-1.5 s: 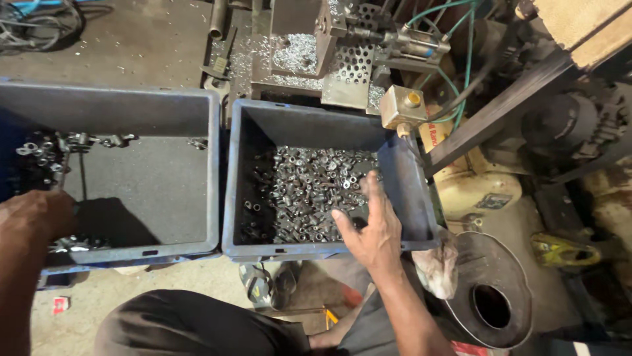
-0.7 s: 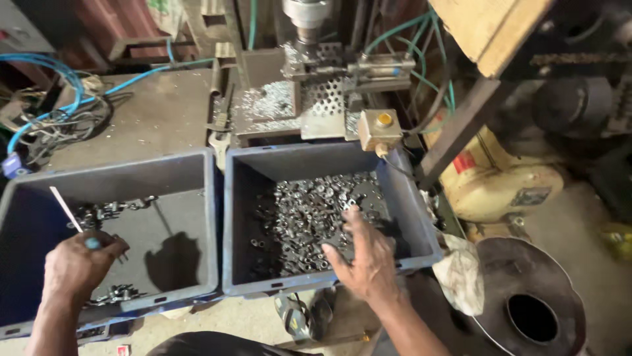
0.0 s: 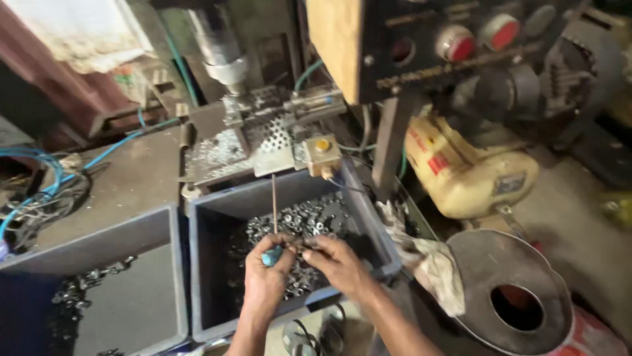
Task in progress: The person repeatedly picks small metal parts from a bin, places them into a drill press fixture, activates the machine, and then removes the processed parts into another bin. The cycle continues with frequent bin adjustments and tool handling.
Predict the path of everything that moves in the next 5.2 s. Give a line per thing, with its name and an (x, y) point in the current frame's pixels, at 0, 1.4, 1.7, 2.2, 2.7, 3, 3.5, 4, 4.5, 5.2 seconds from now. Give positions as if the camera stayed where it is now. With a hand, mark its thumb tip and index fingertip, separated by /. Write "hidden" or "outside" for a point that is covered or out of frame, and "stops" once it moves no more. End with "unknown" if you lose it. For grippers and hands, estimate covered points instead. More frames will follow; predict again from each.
blue-handled screwdriver: (275, 233) (214, 157) (245, 128) (214, 212) (229, 214) (229, 215) (228, 214) (229, 213) (167, 227) (61, 291)
small metal eye fitting: (259, 112) (259, 112) (253, 116) (276, 155) hidden hidden hidden hidden hidden hidden
small metal eye fitting: (300, 244) (349, 209) (347, 208) (350, 210) (271, 150) (260, 117) (256, 112) stops
left hand: (293, 246)/(294, 242) (224, 165)/(226, 154) (233, 130)/(231, 130) (219, 218)/(211, 208) (230, 226)/(227, 213) (228, 228)/(226, 213) (228, 228)/(226, 213) (230, 230)/(229, 209) (173, 229)/(164, 211) (80, 299)/(82, 306)
right hand: (305, 255)/(301, 247) (353, 214)/(353, 213) (352, 215)/(352, 214) (359, 210)/(360, 209) (293, 148)/(295, 144) (281, 118)/(283, 117) (275, 113)/(277, 113) (306, 167)/(318, 145) (296, 260)/(299, 239) (297, 263)/(299, 248)

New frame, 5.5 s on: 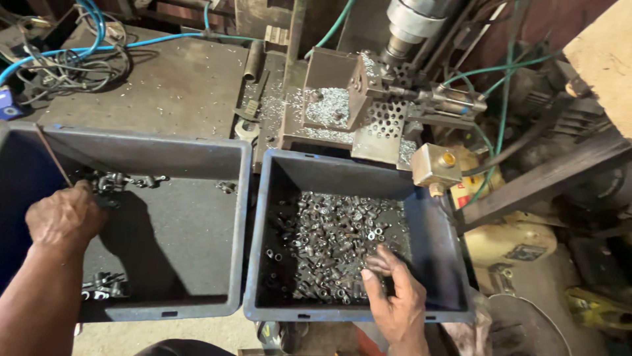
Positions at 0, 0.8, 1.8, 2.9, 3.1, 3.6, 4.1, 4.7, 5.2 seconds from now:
blue-handled screwdriver: (67, 178) (89, 180) (305, 256) (309, 246) (316, 210) (382, 99) (338, 134) (297, 197) (303, 193)
small metal eye fitting: hidden hidden (347, 269) (452, 247) (439, 244) (440, 243) (437, 238) (422, 195) (386, 96)
left hand: (99, 203)/(84, 198) (134, 195)/(122, 189) (323, 254)/(322, 252) (327, 257)/(327, 243) (334, 217)/(326, 206) (367, 103)/(360, 97) (336, 143)/(332, 134) (297, 208)/(296, 191) (301, 205)/(300, 190)
right hand: (367, 271)/(379, 246) (374, 294)/(414, 240) (350, 282)/(353, 256) (437, 246)/(442, 241) (427, 250)/(430, 247) (432, 252)/(431, 244) (434, 246)/(431, 236) (434, 198)/(424, 191) (394, 95)/(391, 98)

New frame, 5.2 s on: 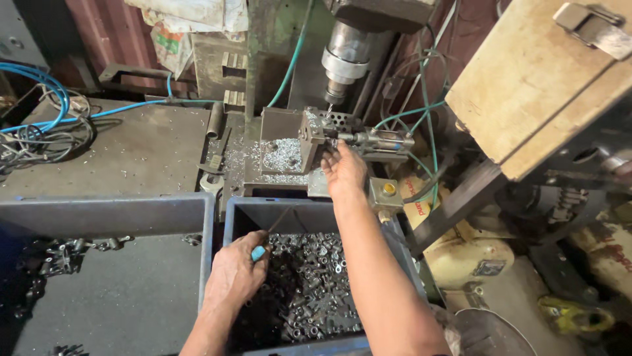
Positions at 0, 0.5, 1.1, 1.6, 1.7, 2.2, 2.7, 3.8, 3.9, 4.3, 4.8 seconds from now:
blue-handled screwdriver: (268, 236) (267, 237) (267, 237) (266, 236) (267, 237) (267, 236) (267, 240) (112, 235) (69, 240) (3, 264) (44, 270)
left hand: (266, 248)/(264, 234) (266, 250)/(266, 234) (266, 249)/(265, 233) (265, 249)/(265, 233) (267, 248)/(265, 234) (265, 249)/(265, 233) (264, 250)/(264, 234) (114, 245)/(111, 219) (59, 250)/(69, 230) (34, 291)/(21, 294) (61, 295)/(44, 297)
right hand: (341, 140)/(340, 144) (341, 135)/(341, 138) (339, 136)/(342, 137) (338, 137)/(339, 138) (338, 138)/(338, 138) (351, 171)/(357, 158) (382, 202)/(393, 184) (321, 303)/(333, 278) (320, 306)/(333, 280) (323, 310)/(336, 285) (344, 312)/(367, 267)

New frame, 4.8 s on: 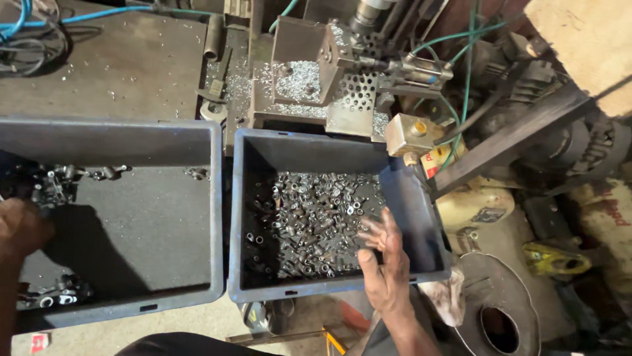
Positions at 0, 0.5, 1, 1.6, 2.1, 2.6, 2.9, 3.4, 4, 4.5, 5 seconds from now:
blue-handled screwdriver: (35, 193) (96, 204) (309, 219) (309, 221) (303, 229) (304, 210) (308, 205) (359, 68) (250, 160) (275, 176) (278, 173)
small metal eye fitting: (359, 63) (359, 63) (359, 63) (359, 63) (359, 63) (359, 63) (359, 63) (363, 65) (333, 130) hidden hidden
small metal eye fitting: hidden (153, 213) (360, 244) (355, 244) (348, 258) (410, 227) (421, 221) (418, 223) (415, 222) (363, 141) (352, 67)
left hand: (61, 220)/(43, 220) (157, 217)/(136, 207) (349, 243)/(330, 239) (333, 249)/(333, 242) (323, 240)/(324, 240) (316, 236)/(300, 195) (328, 212)/(325, 197) (339, 66)/(334, 66) (270, 166)/(261, 152) (273, 190)/(271, 175) (276, 185)/(274, 171)
right hand: (360, 252)/(385, 209) (364, 260)/(377, 210) (344, 253)/(348, 221) (334, 247)/(333, 226) (341, 257)/(342, 234) (398, 220)/(393, 214) (401, 221)/(402, 212) (408, 225)/(405, 218) (405, 228)/(405, 218) (368, 147)/(366, 140) (360, 69)/(362, 69)

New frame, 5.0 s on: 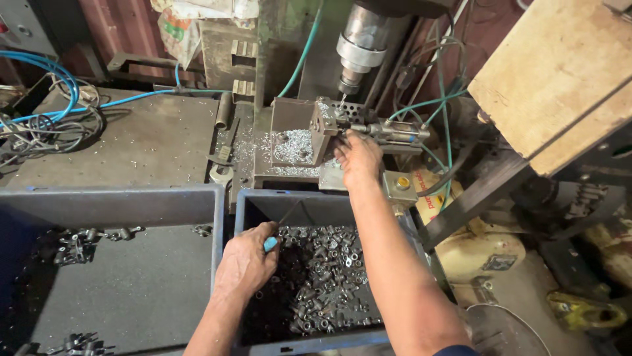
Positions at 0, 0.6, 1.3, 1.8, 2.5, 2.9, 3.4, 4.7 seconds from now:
blue-handled screwdriver: (278, 229) (278, 228) (277, 228) (276, 221) (38, 218) (32, 247) hidden (287, 264)
left hand: (275, 241)/(274, 228) (274, 244)/(274, 229) (271, 243)/(272, 225) (270, 238)/(273, 218) (65, 238)/(62, 244) (74, 250)/(66, 253) (111, 241)/(100, 239) (306, 294)/(294, 253)
right hand: (350, 133)/(352, 132) (391, 186)/(401, 171) (383, 232)/(403, 194) (328, 302)/(342, 265) (331, 305)/(355, 263) (338, 309)/(379, 261) (323, 332)/(342, 294) (329, 304)/(332, 290)

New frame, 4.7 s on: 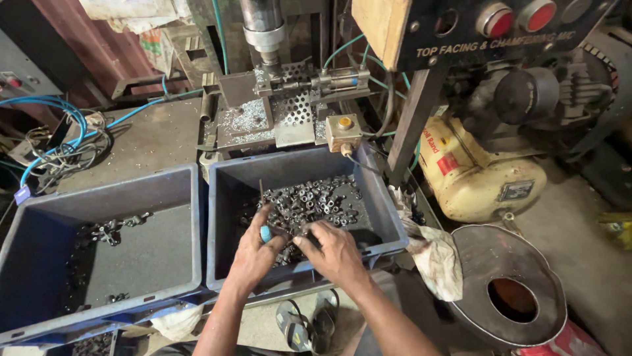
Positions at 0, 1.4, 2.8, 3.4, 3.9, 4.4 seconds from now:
blue-handled screwdriver: (264, 216) (277, 246) (243, 187) (247, 181) stops
small metal eye fitting: (295, 231) (346, 196) (362, 200) (302, 119) (301, 88) (291, 86)
left hand: (284, 237)/(270, 206) (282, 247)/(280, 230) (246, 195)/(241, 183) (248, 193)/(247, 177) stops
right hand: (297, 240)/(303, 229) (351, 202)/(355, 197) (371, 209)/(371, 203) (313, 117)/(313, 115) (306, 87)/(309, 88) (347, 129)/(352, 112)

